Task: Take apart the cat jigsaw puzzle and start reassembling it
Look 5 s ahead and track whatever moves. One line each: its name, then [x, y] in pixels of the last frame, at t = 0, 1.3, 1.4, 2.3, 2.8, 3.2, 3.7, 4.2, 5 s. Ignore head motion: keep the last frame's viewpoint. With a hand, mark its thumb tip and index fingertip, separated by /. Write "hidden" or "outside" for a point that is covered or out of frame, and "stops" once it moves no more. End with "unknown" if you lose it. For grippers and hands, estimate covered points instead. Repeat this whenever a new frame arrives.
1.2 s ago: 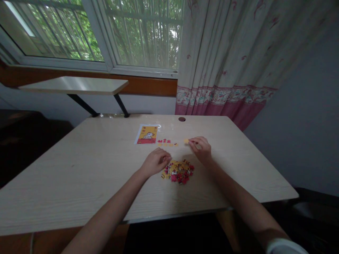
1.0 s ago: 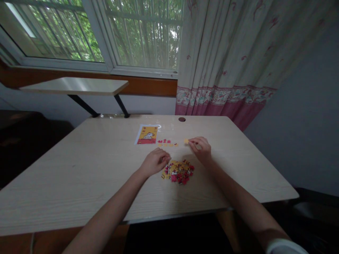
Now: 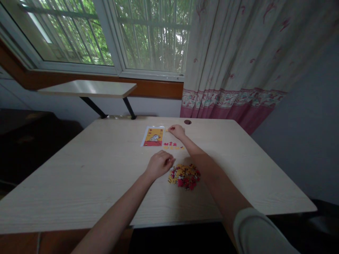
red puzzle piece: hidden [198, 166] [197, 166] [185, 159] [184, 158] [185, 159] [187, 146] [180, 145] [181, 145]
left hand: [174, 160]/[172, 163] [173, 161]/[174, 163] [173, 161]/[174, 163] [181, 162]/[182, 160] [179, 160]/[180, 159] [180, 161]/[181, 160] [174, 160]/[175, 161] stops
right hand: [169, 130]/[169, 130] [199, 168]/[197, 165] [200, 173]/[197, 168] [187, 159]/[189, 159] [188, 159]/[187, 158] [188, 160]/[187, 160] [190, 147]/[190, 147] [183, 145]/[183, 144] [198, 170]/[195, 167]

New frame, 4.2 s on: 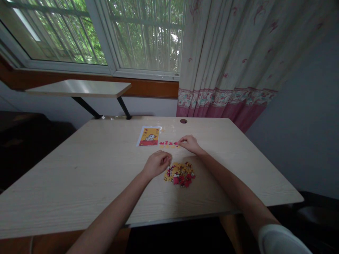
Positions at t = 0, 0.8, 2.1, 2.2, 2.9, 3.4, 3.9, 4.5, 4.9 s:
yellow puzzle piece with dark marks: hidden hidden [178, 159] [177, 159] [175, 154] [183, 146] stops
left hand: [168, 160]/[170, 161] [169, 160]/[170, 161] [175, 162]/[175, 163] [175, 162]/[175, 163] [175, 157]/[172, 159] [174, 161]/[173, 162] stops
right hand: [178, 144]/[179, 143] [193, 168]/[191, 165] [180, 158]/[180, 158] [179, 158]/[179, 158] [178, 158]/[178, 152] [183, 151]/[183, 146] [184, 149]/[184, 146] [186, 154]/[185, 153] [189, 167]/[186, 163]

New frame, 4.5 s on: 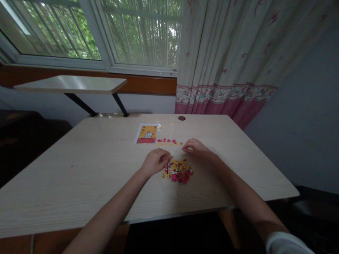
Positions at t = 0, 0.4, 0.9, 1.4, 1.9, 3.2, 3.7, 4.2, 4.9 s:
yellow puzzle piece with red patch: hidden [184, 159] [176, 158] [173, 153] [188, 139] [186, 143] stops
right hand: [184, 150]/[183, 150] [187, 164]/[184, 160] [180, 159]/[179, 158] [175, 158]/[174, 154] [188, 142]/[188, 139] [187, 145]/[186, 144] [185, 145]/[184, 145] [174, 161]/[175, 160] [177, 155]/[178, 156]

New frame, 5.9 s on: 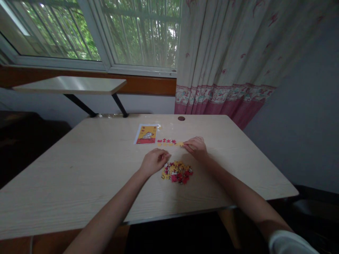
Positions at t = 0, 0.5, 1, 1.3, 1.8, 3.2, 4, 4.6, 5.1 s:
yellow puzzle piece: [181, 144] [169, 128] [165, 128] stops
yellow puzzle piece: hidden hidden hidden hidden hidden [176, 153] [174, 154] [178, 150] [178, 133]
left hand: [169, 156]/[167, 157] [166, 154]/[163, 157] [167, 154]/[163, 158] [167, 154]/[163, 158] [166, 154]/[163, 158] [171, 158]/[172, 152] [171, 158]/[172, 154] [170, 157]/[172, 152] [170, 157]/[170, 158]
right hand: [183, 144]/[184, 145] [171, 129]/[172, 128] [166, 129]/[167, 128] [165, 128]/[166, 128] [170, 129]/[169, 128] [178, 154]/[180, 155] [178, 155]/[177, 154] [181, 150]/[181, 151] [180, 133]/[180, 133]

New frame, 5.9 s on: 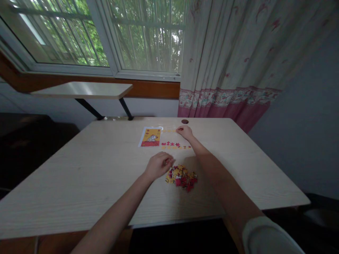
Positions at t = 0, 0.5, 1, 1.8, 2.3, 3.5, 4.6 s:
yellow puzzle piece: hidden hidden [181, 167] [178, 159] [177, 157] [180, 131] [179, 131]
right hand: [177, 131]/[177, 131] [181, 161]/[179, 159] [183, 170]/[182, 166] [179, 161]/[177, 157] [179, 158]/[179, 157] [182, 132]/[182, 131] [186, 170]/[184, 168]

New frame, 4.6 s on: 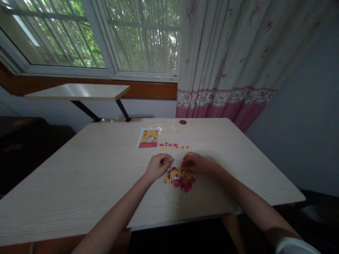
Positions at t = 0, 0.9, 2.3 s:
red and yellow puzzle piece: [182, 167] [176, 160] [192, 147]
right hand: [184, 170]/[183, 168] [178, 165]/[177, 158] [193, 149]/[192, 146]

